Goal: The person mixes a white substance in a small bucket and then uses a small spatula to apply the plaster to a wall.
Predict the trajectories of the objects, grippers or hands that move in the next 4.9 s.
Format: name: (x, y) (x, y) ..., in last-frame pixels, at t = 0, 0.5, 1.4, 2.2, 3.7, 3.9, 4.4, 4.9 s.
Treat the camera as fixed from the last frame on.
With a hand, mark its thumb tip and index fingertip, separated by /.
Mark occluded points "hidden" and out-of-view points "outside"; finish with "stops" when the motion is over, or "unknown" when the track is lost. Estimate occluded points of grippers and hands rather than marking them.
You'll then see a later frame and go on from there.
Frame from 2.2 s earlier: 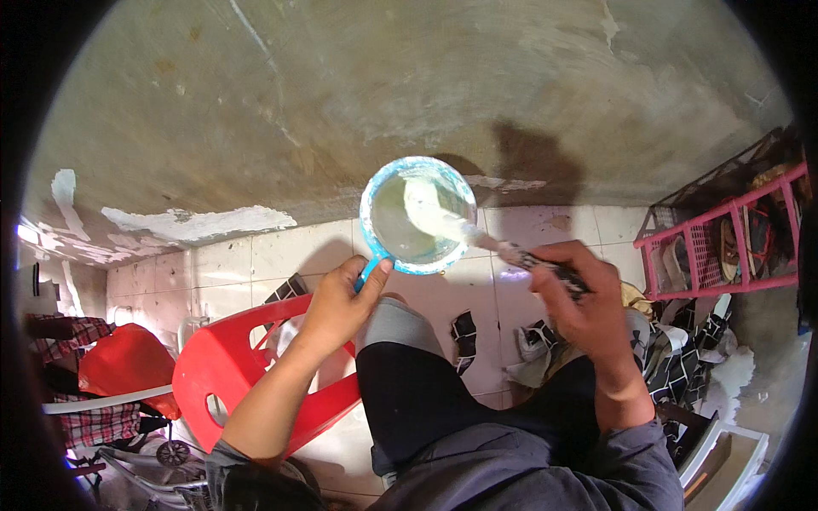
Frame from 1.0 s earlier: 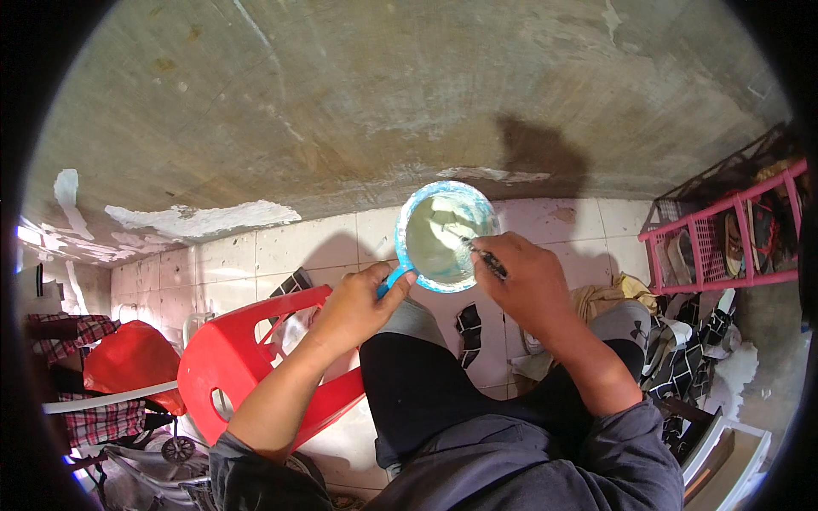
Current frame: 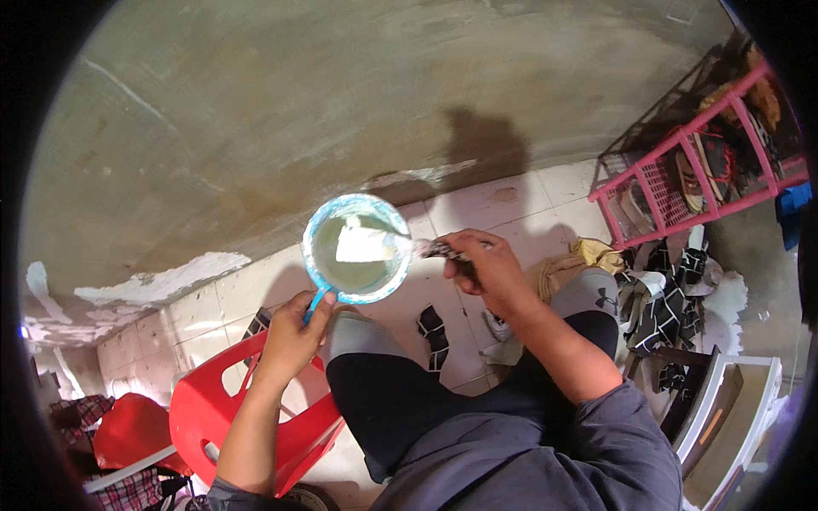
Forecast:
small metal spatula: (412, 247) (419, 247) (514, 205) (508, 176) (458, 165) (466, 175) (450, 178) (455, 166)
left hand: (333, 298)/(330, 314) (334, 295)/(328, 318) (328, 291)/(325, 317) (330, 288)/(326, 315) (325, 288)/(321, 317) stops
right hand: (455, 236)/(441, 244) (471, 242)/(464, 251) (539, 219)/(530, 221) (501, 177)/(500, 178) (445, 163)/(468, 164) (454, 177)/(474, 181) (438, 180)/(455, 180) (447, 166)/(475, 166)

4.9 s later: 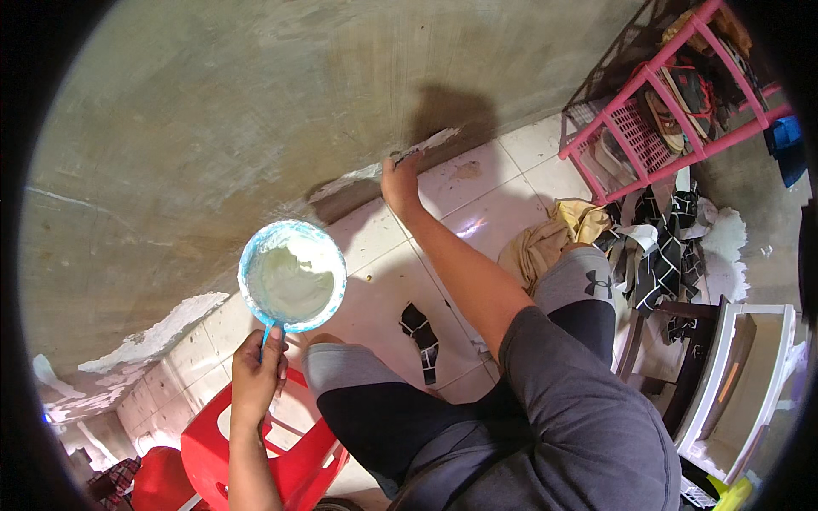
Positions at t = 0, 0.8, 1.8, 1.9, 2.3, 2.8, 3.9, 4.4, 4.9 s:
blue plastic bucket with handle: (291, 276) (294, 269) (290, 272) (290, 271) (287, 272) (294, 267) (285, 268) (282, 261) (271, 260)
small metal spatula: (408, 152) (436, 156) (432, 165) (418, 160) (433, 161) (463, 145) (443, 156) (404, 178) (370, 205)
left hand: (280, 323)/(286, 349) (278, 324)/(284, 350) (275, 325)/(284, 347) (276, 323)/(286, 345) (273, 324)/(284, 347) (275, 322)/(287, 343) (269, 321)/(282, 343) (265, 319)/(278, 342) (265, 311)/(277, 336)
right hand: (398, 154)/(431, 147) (410, 163)/(433, 160) (403, 172)/(427, 170) (403, 165)/(425, 163) (411, 167)/(429, 164) (439, 156)/(451, 155) (419, 167)/(438, 165) (374, 193)/(390, 183) (391, 229)/(387, 218)

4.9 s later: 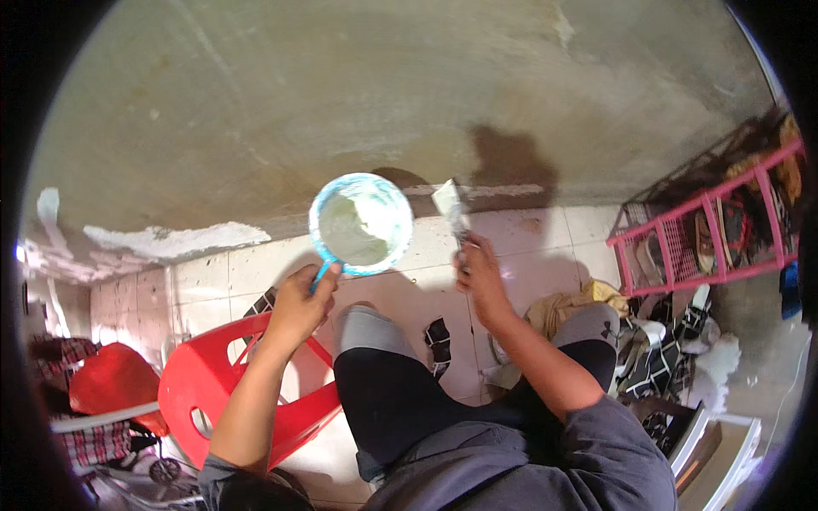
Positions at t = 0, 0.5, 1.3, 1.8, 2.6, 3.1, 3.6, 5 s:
blue plastic bucket with handle: (360, 225) (390, 239) (404, 250) (418, 262) (250, 216) (216, 230) stops
small metal spatula: (455, 218) (424, 246) (434, 250) (480, 268) (478, 215) (399, 214) (392, 186) (377, 198)
left hand: (336, 267)/(331, 294) (360, 282)/(345, 297) (375, 293)/(364, 297) (386, 299)/(375, 300) (237, 261)/(251, 289) (212, 265)/(230, 287) stops
right hand: (467, 245)/(462, 235) (447, 268)/(451, 256) (465, 251)/(463, 259) (534, 275)/(520, 284) (506, 248)/(509, 241) (413, 221)/(421, 217) (407, 185)/(417, 186) (391, 199)/(401, 195)

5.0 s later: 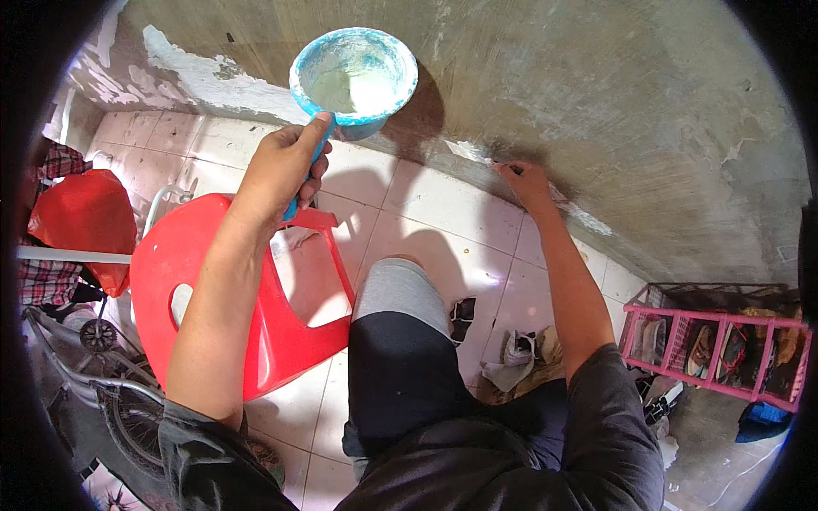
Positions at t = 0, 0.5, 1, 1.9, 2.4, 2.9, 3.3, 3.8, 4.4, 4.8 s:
small metal spatula: (484, 158) (485, 160) (510, 163) (527, 172) (529, 178) (480, 166) (485, 152) (490, 160) (488, 158) (504, 174)
right hand: (500, 168)/(505, 169) (501, 169)/(507, 169) (527, 172)/(531, 173) (544, 183)/(544, 173) (546, 194)/(548, 185) (492, 172)/(496, 184) (502, 152)/(502, 162) (509, 163)/(508, 170) (494, 164)/(494, 165) (518, 179)/(518, 181)

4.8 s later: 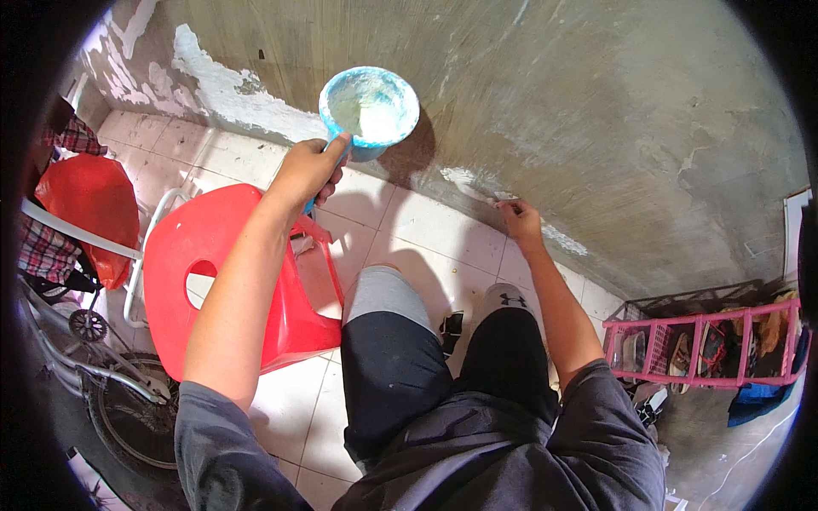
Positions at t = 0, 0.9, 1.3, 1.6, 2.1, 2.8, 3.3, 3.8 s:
blue plastic bucket with handle: (368, 111) (340, 117) (356, 111) (349, 109) (351, 117) (340, 118) stops
small metal spatula: (488, 199) (506, 198) (487, 190) (474, 192) (477, 184) (503, 191) (510, 191) (501, 185)
left hand: (351, 133)/(340, 166) (314, 145)/(307, 177) (329, 134)/(324, 165) (325, 132)/(322, 163) (325, 137)/(319, 168) stops
right hand: (501, 203)/(501, 206) (518, 200)/(518, 200) (501, 194)/(502, 195) (485, 194)/(488, 194) (487, 188)/(488, 188) (518, 193)/(516, 192) (523, 192)/(523, 195) (513, 186)/(514, 189)

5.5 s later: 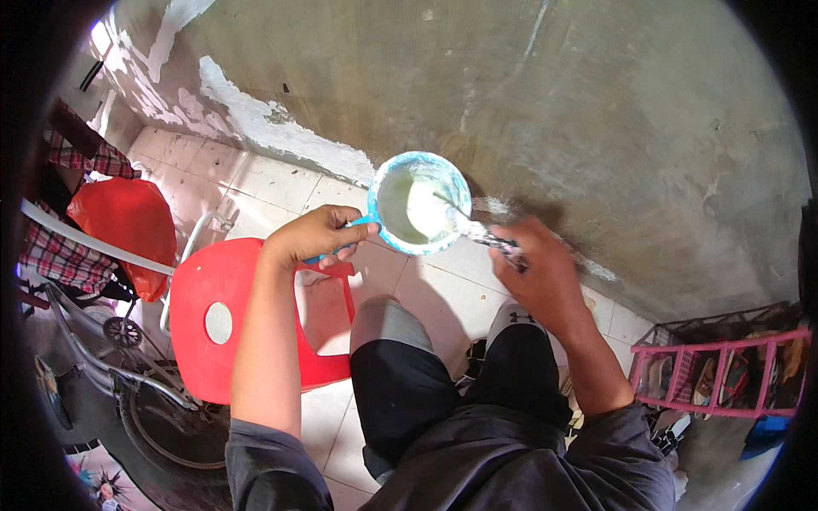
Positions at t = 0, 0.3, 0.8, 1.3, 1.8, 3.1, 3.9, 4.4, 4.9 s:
blue plastic bucket with handle: (418, 203) (426, 219) (426, 224) (416, 218) (373, 172) (380, 177) stops
small metal spatula: (474, 230) (446, 234) (440, 232) (469, 243) (508, 235) (520, 218) (500, 218) (521, 220) (535, 223)
left hand: (377, 228)/(358, 245) (384, 245)/(374, 252) (387, 246)/(377, 253) (380, 238)/(368, 249) (354, 197)/(341, 220) stops
right hand: (500, 252)/(502, 236) (458, 254)/(461, 238) (456, 245)/(460, 231) (491, 262)/(494, 252) (524, 246)/(524, 247) (534, 218)/(534, 222) (513, 222)/(514, 224) (534, 223)/(532, 226) (549, 227)/(547, 231)

